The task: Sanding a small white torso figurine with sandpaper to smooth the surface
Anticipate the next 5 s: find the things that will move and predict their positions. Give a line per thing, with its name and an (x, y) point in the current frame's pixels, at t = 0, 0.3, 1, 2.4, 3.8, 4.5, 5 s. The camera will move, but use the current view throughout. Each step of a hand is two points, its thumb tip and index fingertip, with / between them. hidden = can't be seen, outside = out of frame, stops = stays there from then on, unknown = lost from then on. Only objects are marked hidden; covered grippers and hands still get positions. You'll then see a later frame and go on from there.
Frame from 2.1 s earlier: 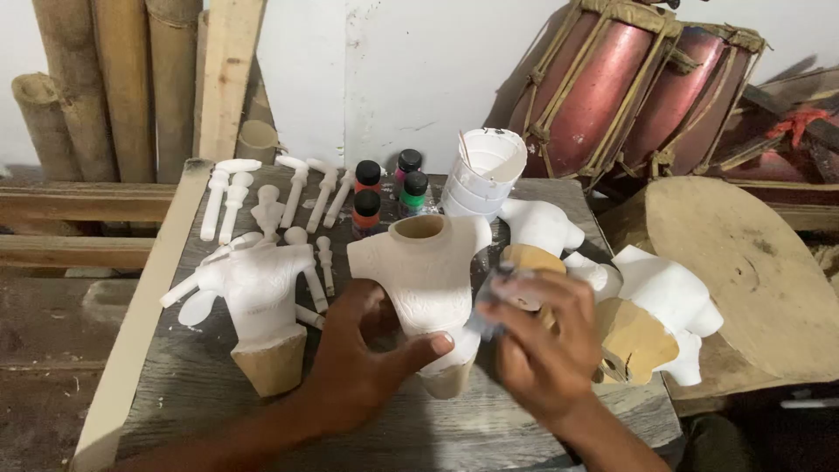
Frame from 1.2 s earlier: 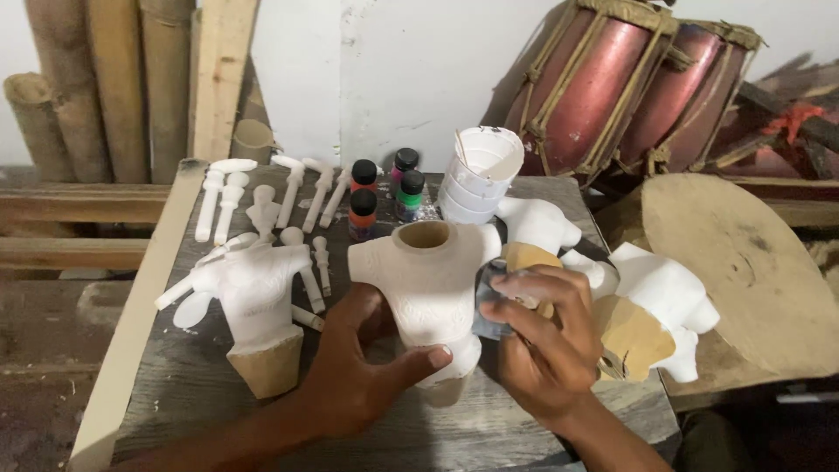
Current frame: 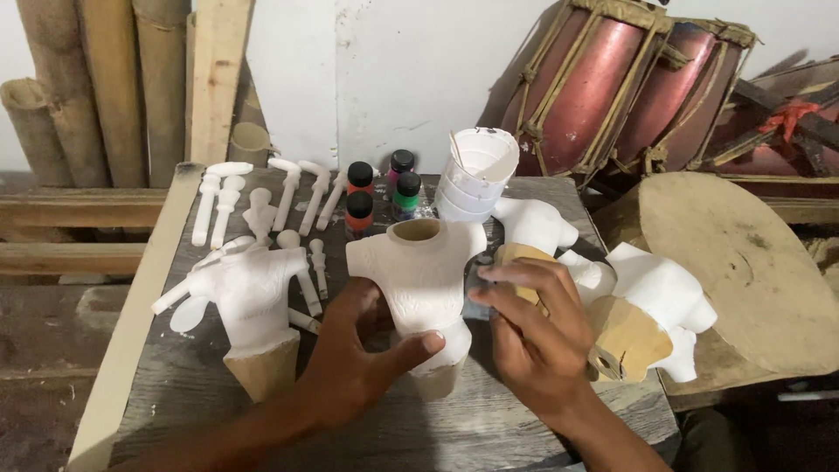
folded gray sandpaper: (477, 291) (477, 304) (466, 310) (465, 315) (475, 299) (469, 305) (482, 296)
left hand: (438, 335)/(419, 292) (427, 332)/(411, 275) (411, 334)/(418, 276) (419, 328)/(414, 268) (421, 325)/(428, 267) stops
right hand: (511, 291)/(477, 289) (489, 294)/(483, 292) (467, 312)/(462, 295) (457, 322)/(467, 320) (468, 300)/(483, 309) (456, 312)/(471, 317) (476, 295)/(496, 312)

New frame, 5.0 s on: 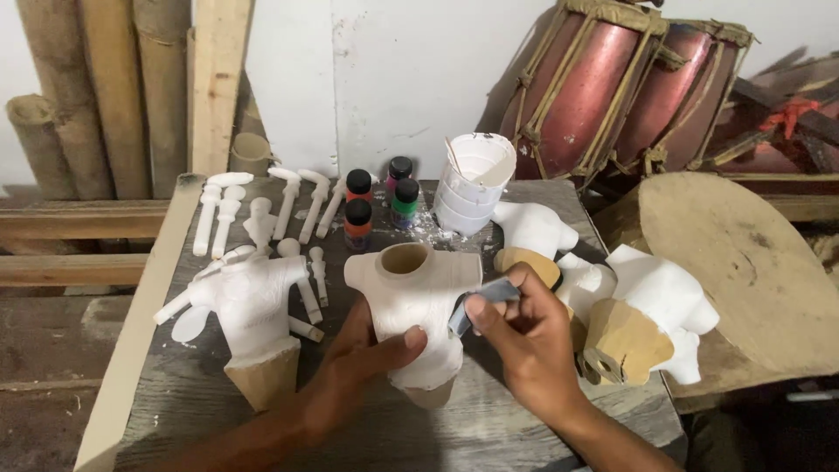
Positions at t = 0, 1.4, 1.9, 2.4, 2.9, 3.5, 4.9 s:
folded gray sandpaper: (480, 302) (458, 324) (459, 329) (472, 305) (467, 312) (459, 321) (465, 325)
left hand: (419, 330)/(426, 272) (409, 320)/(413, 265) (411, 329)/(414, 268) (412, 326)/(418, 269) (411, 322)/(414, 268) stops
right hand: (474, 301)/(494, 317) (449, 330)/(457, 332) (450, 331)/(481, 339) (460, 309)/(474, 318) (460, 317)/(475, 325) (455, 323)/(467, 333) (459, 325)/(471, 332)

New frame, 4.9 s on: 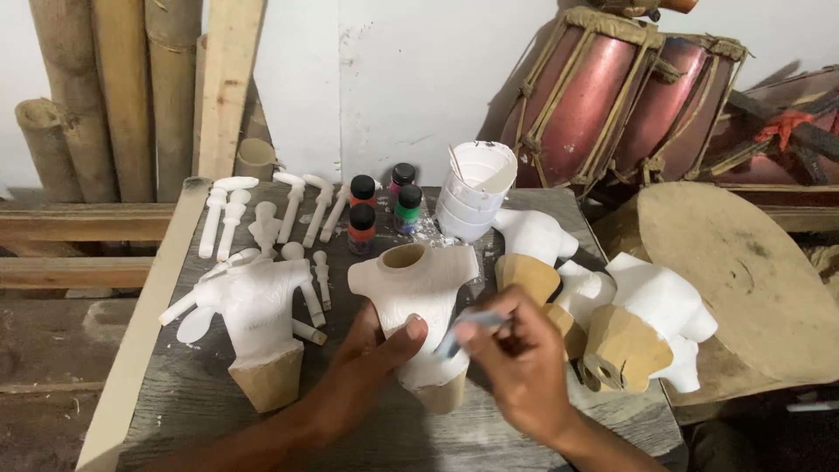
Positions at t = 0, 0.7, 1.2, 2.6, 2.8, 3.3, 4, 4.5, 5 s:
folded gray sandpaper: (467, 328) (481, 298) (479, 305) (466, 320) (479, 304) (483, 303) (482, 315) (473, 318) (469, 319)
right hand: (461, 328)/(473, 335) (475, 301)/(486, 315) (470, 309)/(474, 314) (459, 321)/(475, 329) (473, 309)/(481, 315) (481, 303)/(490, 315) (479, 315)/(487, 321) (467, 321)/(479, 328) (463, 319)/(477, 332)

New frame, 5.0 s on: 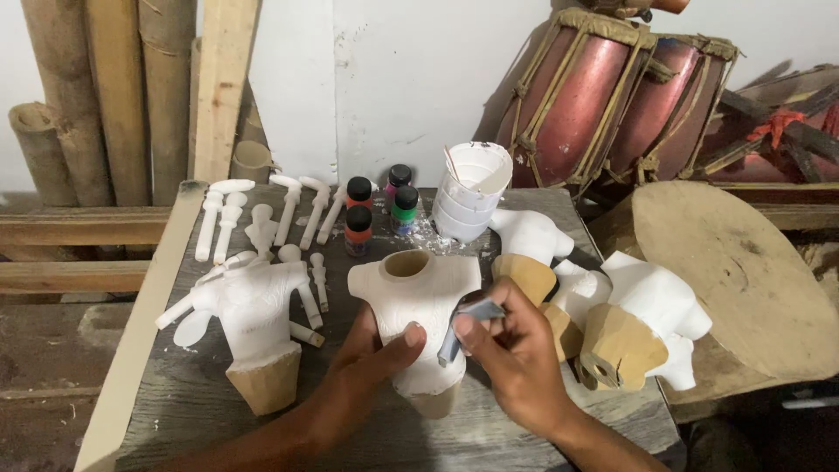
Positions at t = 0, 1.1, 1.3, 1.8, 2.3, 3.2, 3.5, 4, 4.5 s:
folded gray sandpaper: (465, 320) (474, 321) (469, 326) (469, 324) (465, 324) (481, 309) (471, 320) stops
right hand: (460, 320)/(474, 332) (473, 321)/(480, 328) (463, 325)/(480, 334) (461, 325)/(475, 335) (459, 322)/(477, 335) (479, 306)/(484, 317) (469, 316)/(468, 328) (465, 316)/(477, 329) (458, 316)/(479, 328)

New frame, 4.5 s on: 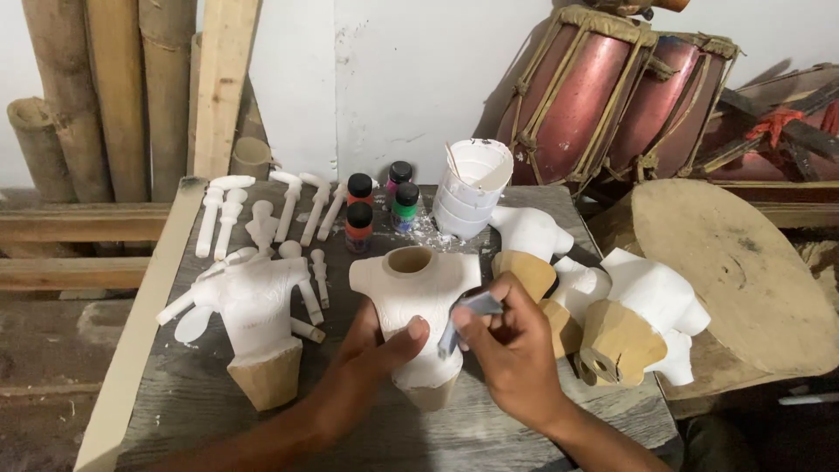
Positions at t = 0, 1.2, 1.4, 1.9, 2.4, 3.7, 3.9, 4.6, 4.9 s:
left hand: (419, 321)/(420, 277) (420, 323)/(421, 274) (418, 318)/(419, 276) (420, 321)/(424, 279) (420, 320)/(423, 277) (441, 350)/(428, 287) (430, 337)/(432, 277) (411, 308)/(414, 284) (378, 277)/(411, 310)
right hand: (458, 313)/(479, 324) (461, 317)/(470, 327) (469, 302)/(475, 311) (467, 304)/(482, 318) (463, 316)/(470, 318) (474, 330)/(469, 318) (452, 331)/(453, 310) (450, 324)/(454, 312) (457, 318)/(454, 312)

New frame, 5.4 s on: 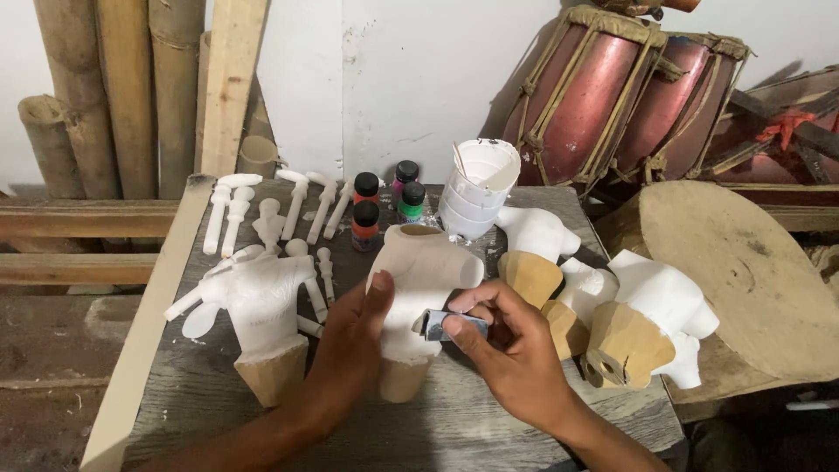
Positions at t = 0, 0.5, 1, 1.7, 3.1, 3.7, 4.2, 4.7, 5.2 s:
white torso figurine with wooden base: (414, 305) (410, 302) (414, 319) (417, 322) (411, 334) (402, 324) (403, 314) (403, 312) (406, 319)
folded gray sandpaper: (454, 326) (454, 320) (451, 336) (449, 327) (436, 350) (434, 316) (438, 305) (425, 339) (446, 318)
left hand: (382, 273)/(419, 294) (376, 266)/(418, 268) (379, 272)/(418, 314) (387, 277)/(436, 279) (373, 271)/(423, 313) (365, 267)/(423, 282) (380, 273)/(428, 283) (390, 274)/(427, 267) (392, 280)/(432, 272)
right hand: (450, 322)/(453, 312) (450, 318)/(452, 319) (433, 335)/(457, 351) (444, 331)/(461, 355) (427, 353)/(420, 359) (428, 323)/(438, 339) (429, 311)/(438, 322) (416, 340)/(437, 358) (442, 321)/(460, 343)

